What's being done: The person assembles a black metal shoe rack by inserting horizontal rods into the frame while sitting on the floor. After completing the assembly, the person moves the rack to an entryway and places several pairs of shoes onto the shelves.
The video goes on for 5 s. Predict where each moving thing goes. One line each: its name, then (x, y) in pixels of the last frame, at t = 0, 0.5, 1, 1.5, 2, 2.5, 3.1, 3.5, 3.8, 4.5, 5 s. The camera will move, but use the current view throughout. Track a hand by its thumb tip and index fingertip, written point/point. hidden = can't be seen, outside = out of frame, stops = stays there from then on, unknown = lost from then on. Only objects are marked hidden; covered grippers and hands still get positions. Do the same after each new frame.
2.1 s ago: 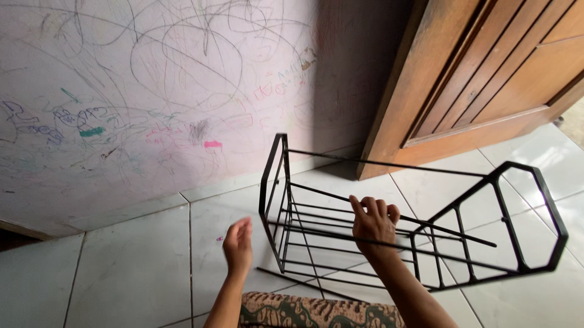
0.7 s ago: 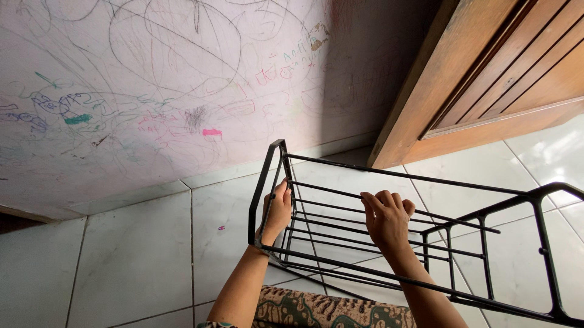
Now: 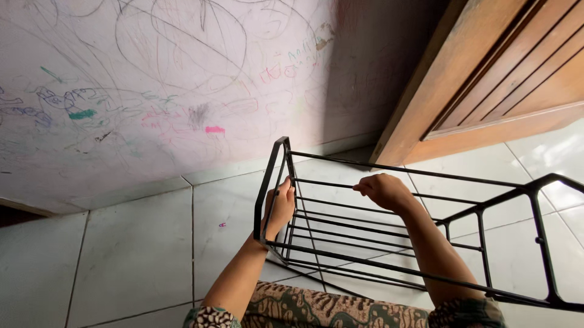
black metal shoe rack: (383, 223) (381, 212) (381, 212) (384, 210) (384, 211) (386, 209) (384, 213) (382, 231) stops
thin black rod: (387, 191) (376, 187) (376, 187) (376, 184) (380, 183) (383, 183) (381, 186) (383, 205) stops
thin black rod: (319, 281) (319, 281) (319, 281) (319, 281) (319, 281) (319, 281) (319, 281) (319, 281) (319, 281) (349, 304) outside
thin black rod: hidden hidden hidden hidden hidden hidden hidden hidden hidden (361, 307) outside
left hand: (292, 192)/(292, 183) (251, 230)/(253, 223) (411, 207)/(422, 195) (428, 197)/(431, 195) (428, 197)/(431, 195) (425, 197)/(429, 196) (424, 198)/(426, 199) (412, 206)/(416, 190) (371, 305)/(369, 298) outside outside/(338, 327)
right hand: (357, 193)/(359, 195) (413, 288)/(414, 279) (453, 217)/(456, 204) (449, 217)/(452, 197) (451, 217)/(453, 198) (453, 218)/(454, 199) (449, 218)/(450, 197) (487, 248)/(475, 240) (408, 298)/(403, 298) (365, 307)/(362, 298) outside

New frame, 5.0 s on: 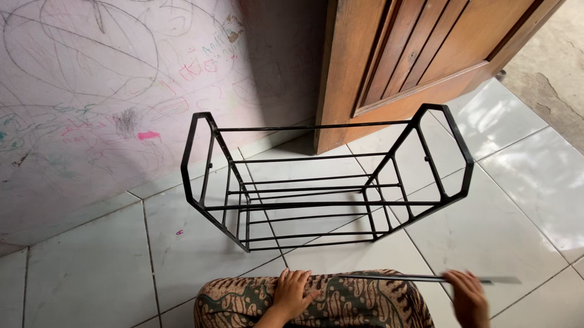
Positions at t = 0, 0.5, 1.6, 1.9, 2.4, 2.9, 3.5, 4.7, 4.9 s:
black metal shoe rack: (315, 182) (315, 182) (315, 182) (315, 182) (342, 173) (333, 168) (327, 166) (294, 145) (296, 137)
thin black rod: (429, 279) (452, 274) (422, 280) (405, 114) (359, 159) (346, 153) (344, 150) (282, 133) (282, 132)
thin black rod: (417, 278) (446, 279) (423, 266) (417, 262) stops
left hand: (319, 290)/(309, 272) (298, 281)/(297, 275) (267, 238)/(278, 211) (217, 121)/(200, 107) (228, 163)/(240, 151) (225, 156)/(237, 143) (224, 149)/(236, 139) (354, 151)/(359, 146) (369, 156)/(375, 140)
right hand: (448, 274)/(439, 266) (461, 276)/(451, 268) (360, 243)/(329, 222) (305, 147)/(284, 135) (273, 164)/(270, 156) (271, 159)/(267, 148) (265, 154)/(266, 147) (452, 127)/(443, 116) (414, 145)/(417, 122)

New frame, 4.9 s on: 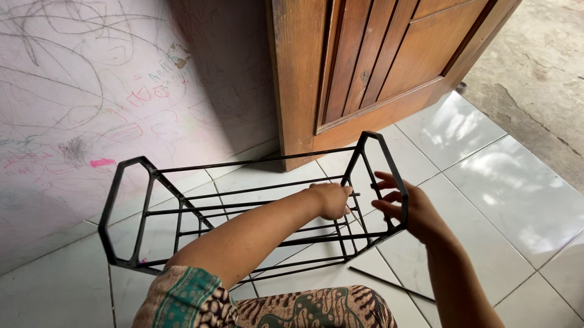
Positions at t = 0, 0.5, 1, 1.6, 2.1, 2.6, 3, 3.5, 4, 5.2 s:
black metal shoe rack: (266, 210) (269, 205) (263, 210) (259, 218) (259, 218) (259, 218) (259, 218) (264, 222) (259, 219) (247, 224)
thin black rod: (415, 292) (415, 292) (415, 292) (415, 292) (426, 284) (373, 283) (332, 262) (327, 261) (319, 257) (255, 272)
left hand: (343, 211)/(346, 192) (345, 187)/(350, 188) (343, 190)/(347, 191) (329, 211)/(328, 181) (258, 280)/(261, 280) (249, 268)/(244, 271) (169, 281)/(166, 265) (171, 283)/(172, 272) (166, 284)/(168, 271) (332, 257)/(329, 257)
right hand: (379, 201)/(379, 176) (379, 192)/(377, 173) (375, 196)/(372, 175) (390, 203)/(388, 191) (399, 277)/(395, 270) (285, 292)/(276, 276) (229, 280)/(218, 265) (230, 279)/(220, 267) (222, 275)/(219, 269) (343, 243)/(340, 233)

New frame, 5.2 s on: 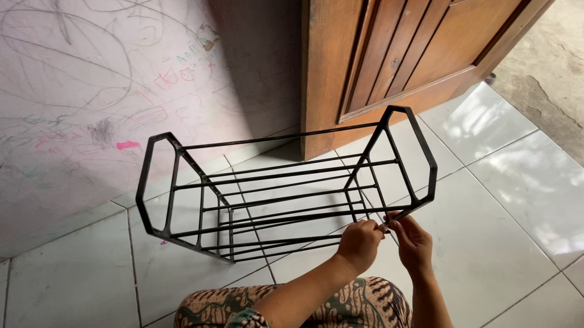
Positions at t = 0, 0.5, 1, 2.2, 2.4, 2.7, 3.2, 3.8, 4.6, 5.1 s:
black metal shoe rack: (290, 191) (287, 190) (284, 189) (295, 187) (325, 194) (397, 194) (467, 194) (457, 191) (429, 101) (547, 84)
thin black rod: (292, 239) (294, 236) (290, 237) (397, 257) (397, 257) (397, 257) (397, 257) (397, 257) hidden hidden
left hand: (384, 234)/(380, 233) (372, 225)/(382, 218) (376, 222)/(376, 222) (161, 197)/(186, 180) (160, 191)/(198, 188) (218, 187)/(265, 182) (316, 155)/(341, 164) (274, 132)/(293, 164) (214, 74)/(231, 124) (358, 58)/(360, 96)
right hand: (392, 222)/(390, 212) (391, 223)/(387, 215) (388, 222)/(385, 213) (433, 188)/(431, 175) (504, 213)/(501, 200) outside outside outside outside outside

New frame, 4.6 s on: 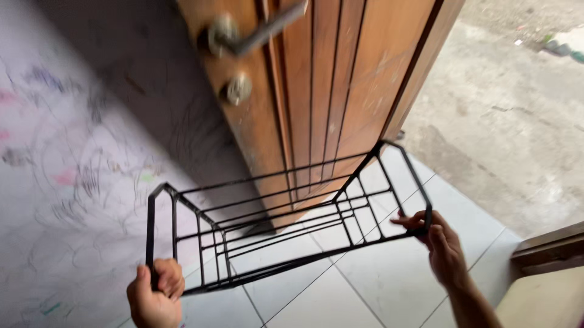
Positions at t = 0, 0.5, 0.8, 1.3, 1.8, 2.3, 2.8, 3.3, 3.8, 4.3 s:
black metal shoe rack: (287, 223) (363, 178) (405, 142) (430, 59) outside outside outside (326, 5) (302, 43) (292, 56)
left hand: (140, 263)/(163, 285) (245, 194)/(256, 217) (300, 143)/(312, 148) (349, 64)/(352, 76) (425, 36)/(429, 43) (437, 34)/(430, 34) (397, 9)/(393, 14) (356, 20)/(350, 27) (331, 51)/(328, 56) (317, 62)/(315, 67)
right hand: (431, 223)/(411, 218) (504, 177)/(480, 178) (568, 143)/(535, 167) (551, 53)/(536, 75) outside outside outside outside (281, 19)/(281, 25) (267, 31)/(265, 36)

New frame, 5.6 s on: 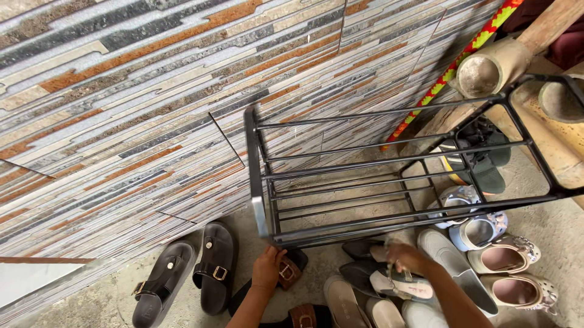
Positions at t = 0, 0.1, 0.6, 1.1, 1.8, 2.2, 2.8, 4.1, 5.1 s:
black metal shoe rack: (383, 173) (382, 173) (347, 162) (360, 154) (346, 150) (335, 145) (345, 148) (353, 145) (344, 159)
pair of black pointed slingback shoes: (385, 270) (384, 265) (384, 265) (384, 265) (376, 253) (388, 216) (395, 193) (377, 174) (377, 174)
left hand: (282, 253)/(275, 258) (283, 253)/(275, 253) (282, 262)/(269, 253) (294, 249)/(285, 256) (282, 241)/(278, 247) (282, 243)/(278, 248) (283, 242)/(282, 243) (290, 242)/(286, 239) (292, 244)/(290, 242)
right hand: (391, 253)/(393, 251) (408, 235)/(413, 235) (395, 199)/(400, 193) (399, 184)/(408, 180) (391, 257)/(390, 247) (399, 225)/(403, 212) (410, 206)/(414, 198) (341, 211)/(354, 203) (302, 237)/(299, 230)

